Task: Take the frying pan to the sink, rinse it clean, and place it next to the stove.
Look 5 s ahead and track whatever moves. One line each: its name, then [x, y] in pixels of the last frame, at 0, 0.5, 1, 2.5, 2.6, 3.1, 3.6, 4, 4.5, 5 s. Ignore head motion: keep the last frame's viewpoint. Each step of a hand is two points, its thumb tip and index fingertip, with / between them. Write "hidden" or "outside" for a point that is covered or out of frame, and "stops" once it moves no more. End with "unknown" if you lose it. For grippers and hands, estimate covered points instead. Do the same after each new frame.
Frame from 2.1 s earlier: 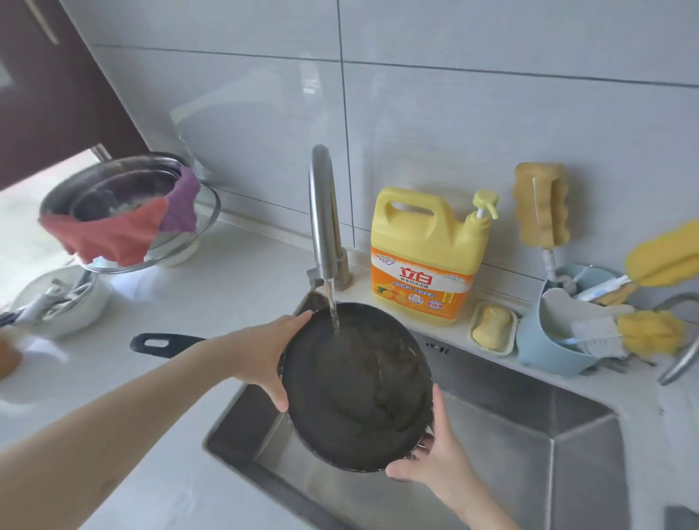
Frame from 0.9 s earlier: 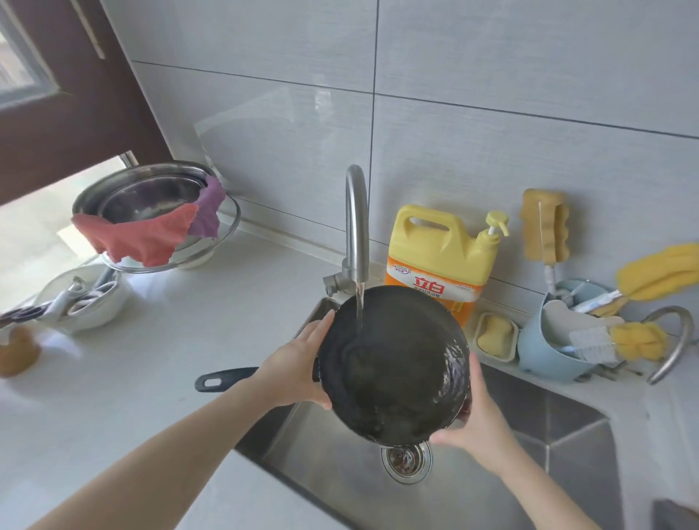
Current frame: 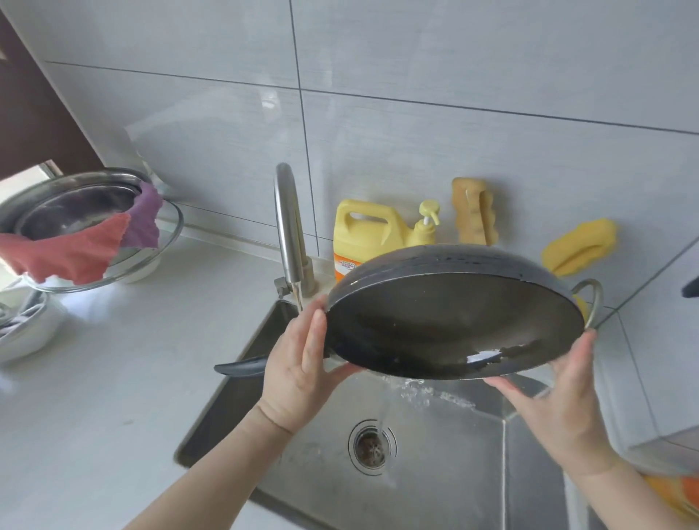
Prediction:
black frying pan: [372, 367] [390, 371] [295, 396] [374, 351] [386, 353] [425, 309] [416, 310] [369, 378] [295, 380] [355, 351]

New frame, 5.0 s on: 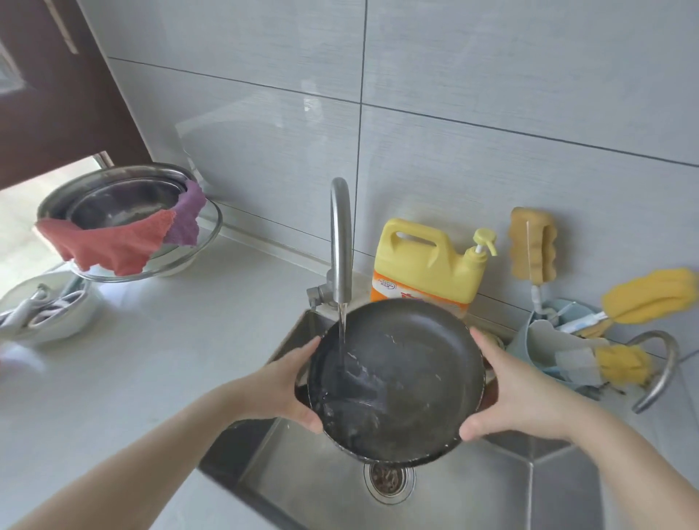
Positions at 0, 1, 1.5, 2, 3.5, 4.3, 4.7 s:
black frying pan: [396, 381] [437, 392] [482, 352] [490, 349] [361, 375] [342, 377] [309, 377]
left hand: [323, 434]/[324, 335] [379, 436]/[362, 331] [387, 375]/[351, 308] [395, 379]/[360, 302] [309, 419]/[271, 349] [293, 424]/[252, 357] [265, 427]/[221, 363]
right hand: [458, 439]/[458, 320] [484, 484]/[526, 373] [512, 440]/[575, 383] [517, 451]/[588, 371] [407, 455]/[436, 359] [391, 460]/[420, 353] [365, 450]/[390, 345]

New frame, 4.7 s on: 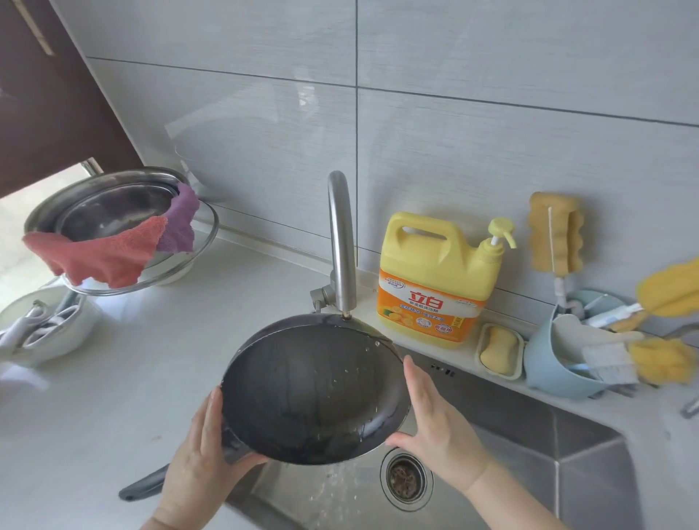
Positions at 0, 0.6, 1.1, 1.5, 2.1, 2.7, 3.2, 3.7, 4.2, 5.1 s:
black frying pan: [316, 389] [403, 389] [450, 394] [401, 392] [325, 390] [415, 388] [357, 393] [357, 392] [461, 392] [341, 395]
left hand: [271, 446]/[222, 379] [342, 430]/[302, 356] [373, 446]/[348, 360] [341, 437]/[302, 359] [280, 447]/[230, 377] [356, 434]/[317, 356] [309, 454]/[260, 372] [307, 448]/[260, 369] [390, 440]/[355, 356] [294, 456]/[245, 379]
right hand: [380, 465]/[401, 350] [454, 484]/[490, 365] [499, 513]/[530, 387] [453, 485]/[481, 375] [387, 439]/[422, 355] [473, 497]/[495, 374] [417, 471]/[443, 359] [417, 464]/[447, 361] [515, 489]/[566, 372] [408, 470]/[424, 360]

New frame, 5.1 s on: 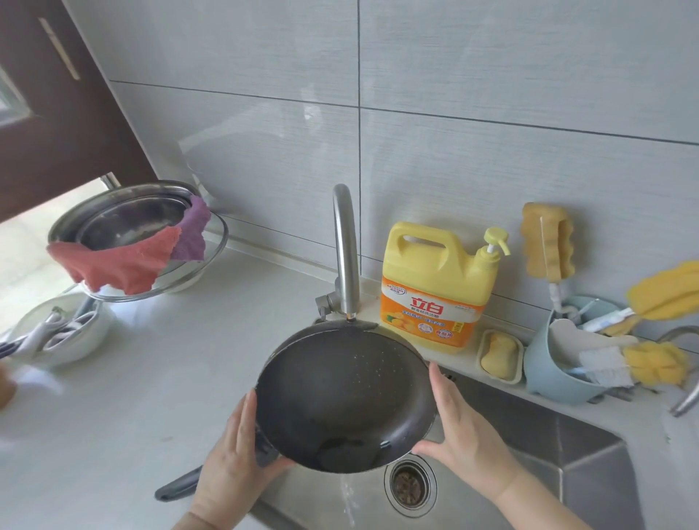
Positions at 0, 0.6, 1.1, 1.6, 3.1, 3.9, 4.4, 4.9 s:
black frying pan: [345, 397] [394, 394] [400, 395] [345, 396] [379, 435] [409, 390] [366, 411] [426, 380]
left hand: [300, 455]/[254, 380] [341, 441]/[298, 367] [346, 443]/[305, 366] [300, 456]/[256, 381] [305, 455]/[330, 378] [343, 446]/[336, 346] [296, 425]/[329, 337] [370, 438]/[339, 344]
right hand: [410, 470]/[425, 362] [452, 479]/[474, 362] [462, 500]/[475, 370] [409, 453]/[437, 365] [442, 493]/[439, 392] [477, 451]/[465, 330] [412, 510]/[428, 402] [481, 456]/[513, 351]

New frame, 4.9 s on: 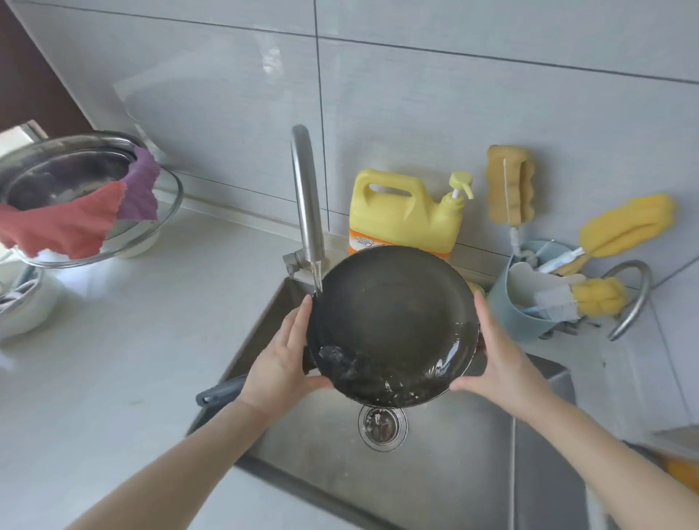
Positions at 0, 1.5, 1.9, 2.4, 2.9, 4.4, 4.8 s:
black frying pan: [393, 326] [440, 384] [415, 413] [409, 436] stops
left hand: [341, 382]/[306, 296] [382, 424]/[371, 331] [360, 444]/[371, 360] [357, 462]/[366, 387] [343, 425]/[333, 399] [361, 461]/[355, 387] [359, 463]/[364, 387]
right hand: [444, 390]/[474, 293] [478, 462]/[525, 367] [450, 482]/[483, 394] [441, 496]/[468, 412] [444, 493]/[469, 413] [443, 494]/[460, 412] [444, 498]/[468, 416]

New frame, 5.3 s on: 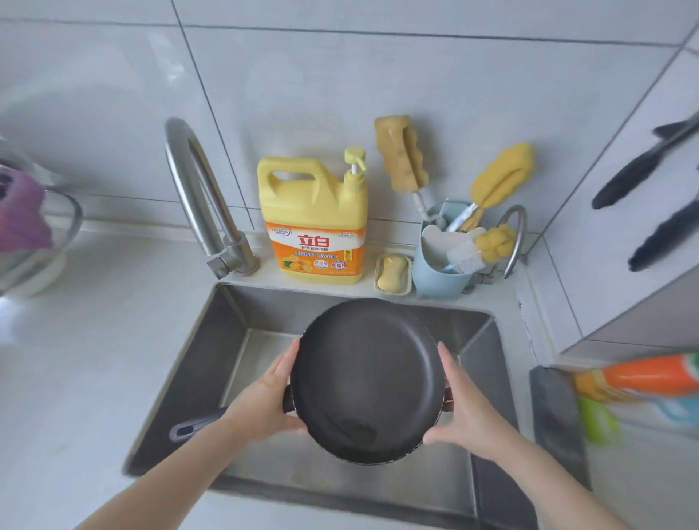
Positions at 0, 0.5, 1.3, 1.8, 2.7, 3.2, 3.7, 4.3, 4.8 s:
black frying pan: [367, 380] [396, 325] hidden hidden [490, 99] [436, 328] [572, 359] hidden hidden
left hand: [309, 429]/[299, 334] [327, 396]/[289, 264] unknown
right hand: [418, 441]/[438, 341] [467, 411]/[517, 277] unknown

